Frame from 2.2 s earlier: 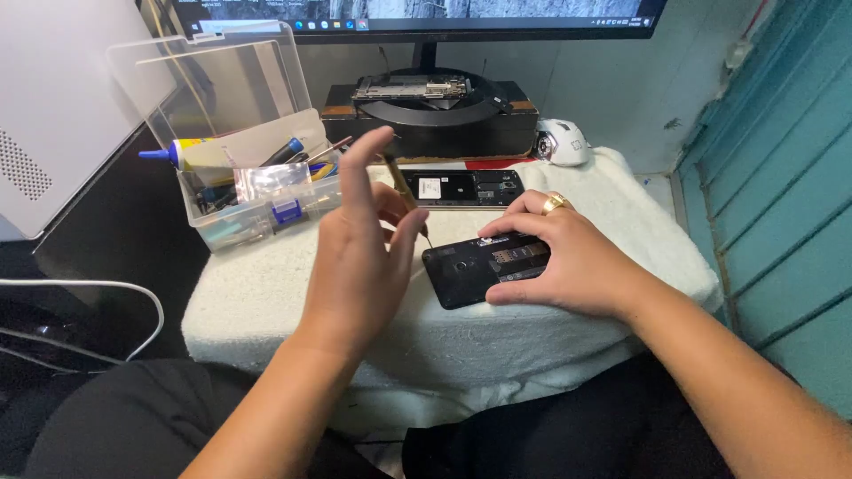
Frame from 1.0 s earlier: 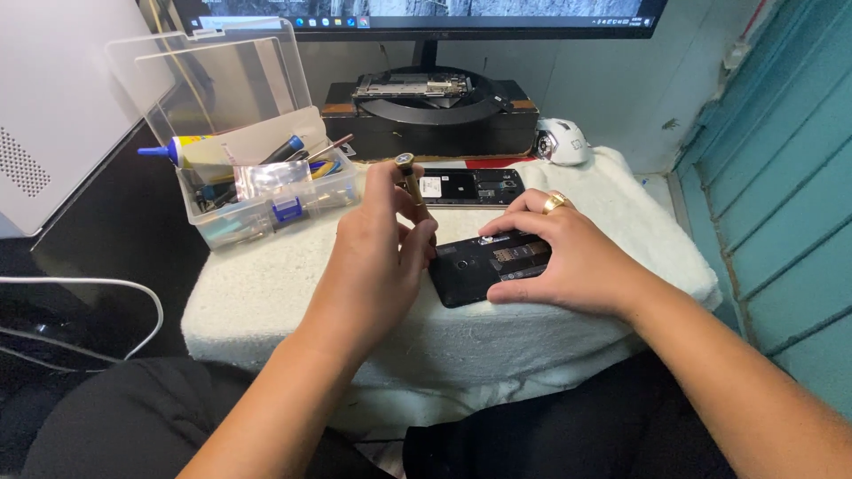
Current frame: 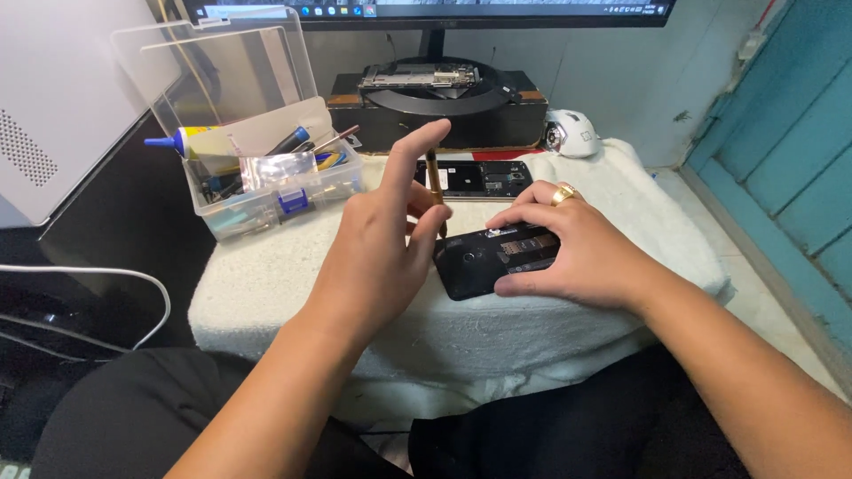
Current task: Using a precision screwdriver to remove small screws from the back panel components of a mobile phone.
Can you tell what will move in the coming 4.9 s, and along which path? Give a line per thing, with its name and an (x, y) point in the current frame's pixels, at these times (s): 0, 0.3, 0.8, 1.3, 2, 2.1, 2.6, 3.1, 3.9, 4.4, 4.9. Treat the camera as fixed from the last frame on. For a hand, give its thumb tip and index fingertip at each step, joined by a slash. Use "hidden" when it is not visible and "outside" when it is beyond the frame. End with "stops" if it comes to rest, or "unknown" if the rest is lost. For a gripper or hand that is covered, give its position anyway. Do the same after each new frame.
gold precision screwdriver: (435, 190) (432, 189) (419, 187) (403, 190) (415, 213) (416, 211) (453, 209) (447, 209) (439, 207) (352, 195) (302, 183)
left hand: (435, 215)/(442, 126) (441, 221)/(436, 127) (429, 209)/(415, 128) (416, 209)/(390, 136) (426, 230)/(404, 156) (428, 232)/(408, 156) (460, 233)/(469, 161) (451, 241)/(458, 153) (449, 244)/(442, 148) (379, 216)/(321, 138) (320, 189)/(306, 183)

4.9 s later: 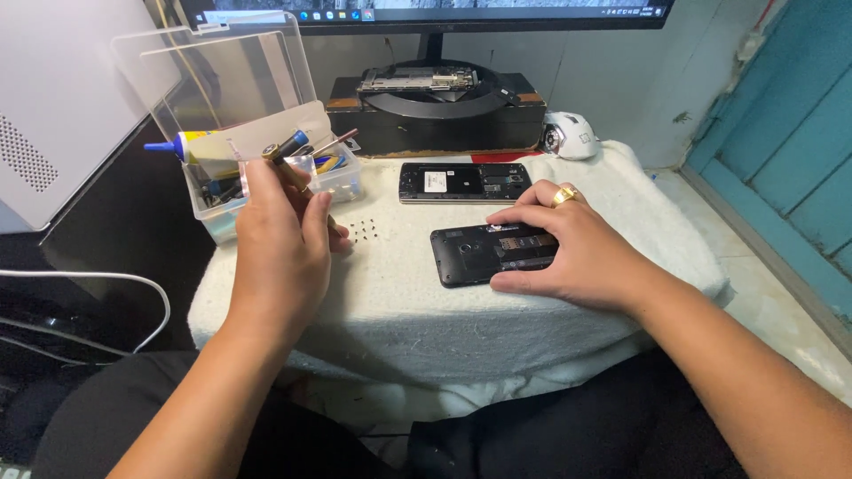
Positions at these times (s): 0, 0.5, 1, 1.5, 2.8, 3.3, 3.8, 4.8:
gold precision screwdriver: (301, 188) (282, 183) (278, 191) (300, 197) (408, 187) (410, 181) (263, 185) (261, 189)
left hand: (319, 193)/(305, 187) (301, 177)/(281, 173) (294, 182)/(273, 185) (313, 188)/(294, 185) (418, 195)/(388, 140) (419, 190)/(390, 132) (279, 174)/(255, 178) (256, 176)/(257, 183)
right hand: (495, 284)/(486, 228) (495, 282)/(488, 233) (495, 283)/(490, 235) (461, 290)/(454, 239) (460, 288)/(456, 239) (459, 288)/(456, 239) (462, 290)/(455, 239) (454, 283)/(447, 242)

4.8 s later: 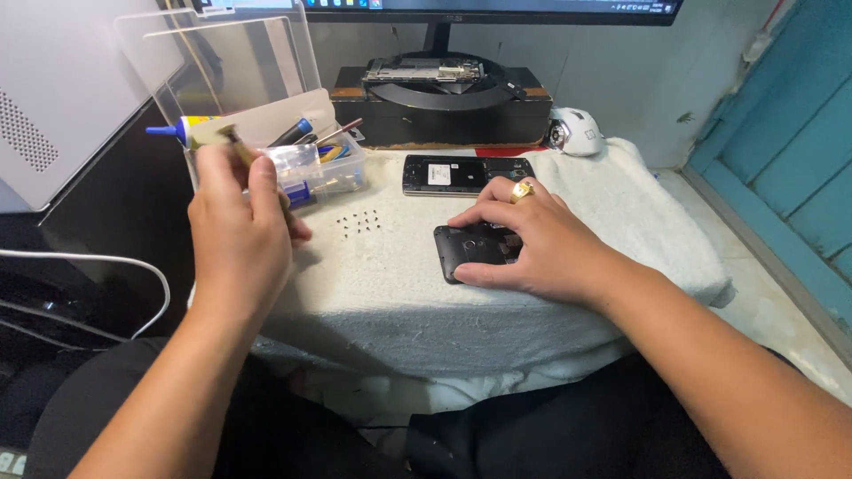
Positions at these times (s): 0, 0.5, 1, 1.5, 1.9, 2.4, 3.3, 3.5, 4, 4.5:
gold precision screwdriver: (264, 176) (321, 198) (319, 199) (283, 198) (283, 195) (284, 195) stops
black phone with rear camera: (509, 250) (510, 250) (515, 250) (510, 246) (511, 250) (511, 250) (511, 250) (511, 250) (503, 265) (490, 193)
opened phone with white label: (469, 176) (469, 176) (469, 176) (469, 176) (469, 176) (471, 178) (526, 155) (526, 224) (521, 227) (495, 165)
left hand: (260, 161)/(260, 169) (333, 215)/(333, 218) (327, 209)/(311, 221) (298, 197)/(297, 218) (300, 195)/(302, 217) (293, 204)/(305, 202) (294, 205)/(306, 204) (292, 205)/(305, 204) (297, 202)/(301, 222) (296, 208)/(307, 208)
right hand: (457, 276)/(450, 234) (459, 276)/(452, 231) (459, 275)/(450, 232) (459, 279)/(452, 224) (486, 251)/(476, 214) (478, 205)/(472, 155) (526, 195)/(507, 126) (538, 278)/(504, 197) (533, 275)/(494, 201) (492, 212)/(480, 137)

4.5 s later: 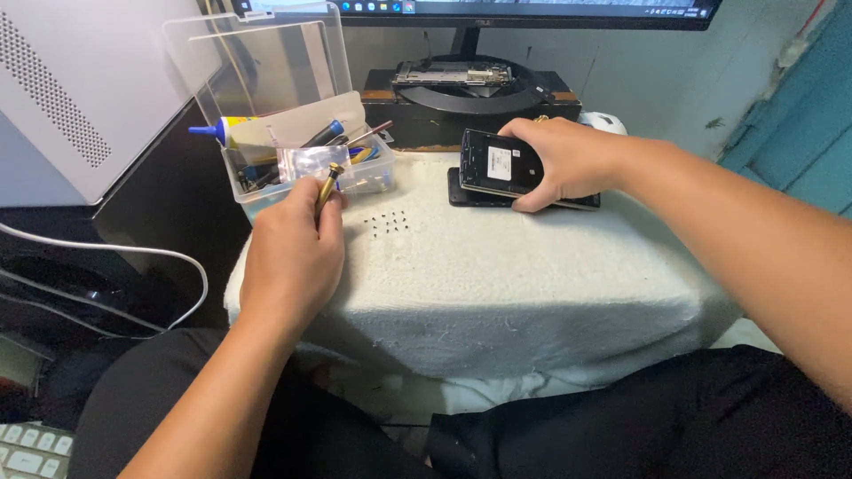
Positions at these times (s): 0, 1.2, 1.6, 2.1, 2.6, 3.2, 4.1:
gold precision screwdriver: (324, 196) (308, 185) (334, 169) (421, 170) (431, 170) (442, 167) (428, 166)
black phone with rear camera: (519, 197) (512, 175) stops
opened phone with white label: (522, 169) (525, 227) (524, 244) stops
left hand: (329, 207)/(338, 208) (317, 185)/(337, 203) (327, 144)/(348, 154) (435, 177)/(395, 109) (437, 183)/(415, 110) (448, 187)/(445, 102) (438, 177)/(416, 109)
right hand: (518, 215)/(506, 141) (519, 273)/(494, 190) (528, 283)/(520, 210) (537, 288)/(528, 216) (533, 289)/(528, 220) (532, 282)/(520, 221) (532, 286)/(523, 225)

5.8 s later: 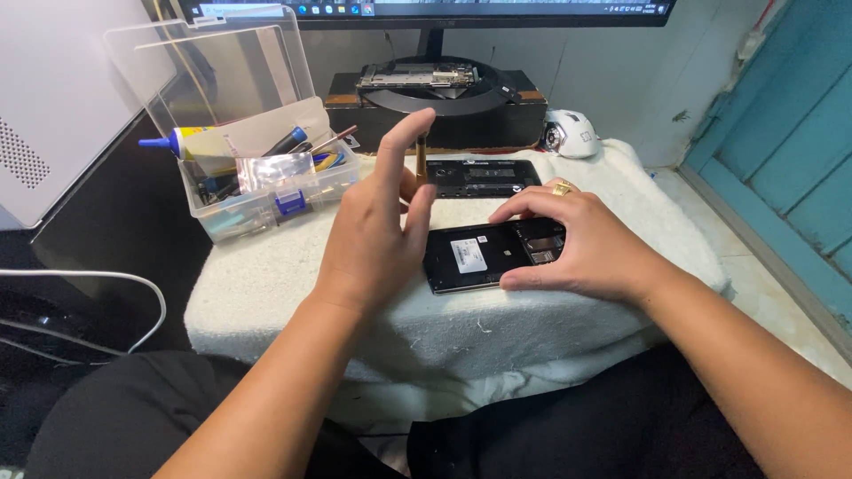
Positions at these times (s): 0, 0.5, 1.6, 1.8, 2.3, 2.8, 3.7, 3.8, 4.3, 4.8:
gold precision screwdriver: (421, 173) (421, 173) (265, 184) (264, 183) (383, 178) (394, 191) (425, 188) (421, 187) stops
left hand: (421, 195)/(427, 119) (415, 194)/(427, 120) (284, 189)/(262, 185) (283, 183)/(259, 180) (401, 185)/(347, 117) (408, 204)/(376, 135) (433, 220)/(432, 136) (423, 217)/(423, 128) (421, 216)/(421, 129) (422, 218)/(415, 128)

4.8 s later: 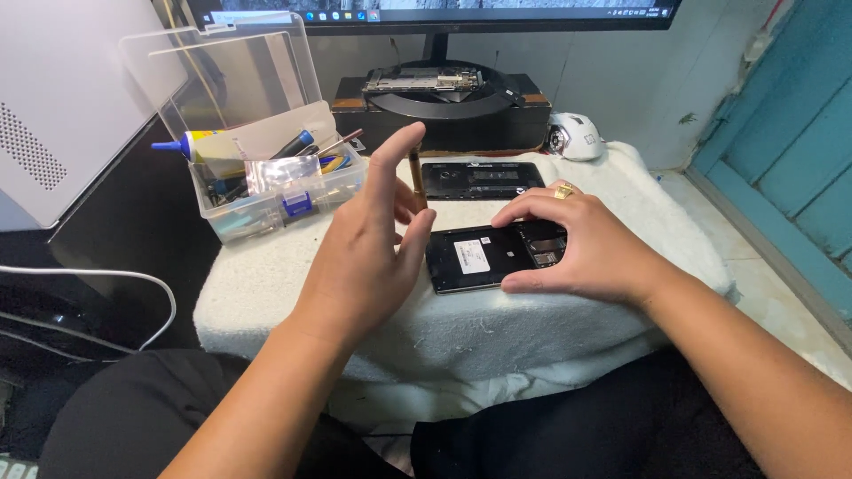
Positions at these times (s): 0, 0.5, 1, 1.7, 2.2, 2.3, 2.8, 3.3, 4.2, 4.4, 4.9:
gold precision screwdriver: (419, 188) (337, 173) (255, 189) (359, 189) (389, 207) (392, 207) (426, 199) (430, 199) (426, 199) (425, 202) (309, 179)
left hand: (426, 219)/(419, 131) (361, 190)/(335, 139) (271, 199)/(253, 192) (373, 199)/(346, 156) (406, 222)/(368, 154) (407, 221)/(371, 154) (420, 229)/(432, 149) (430, 225)/(438, 144) (427, 235)/(426, 140) (431, 237)/(426, 143) (335, 200)/(320, 175)

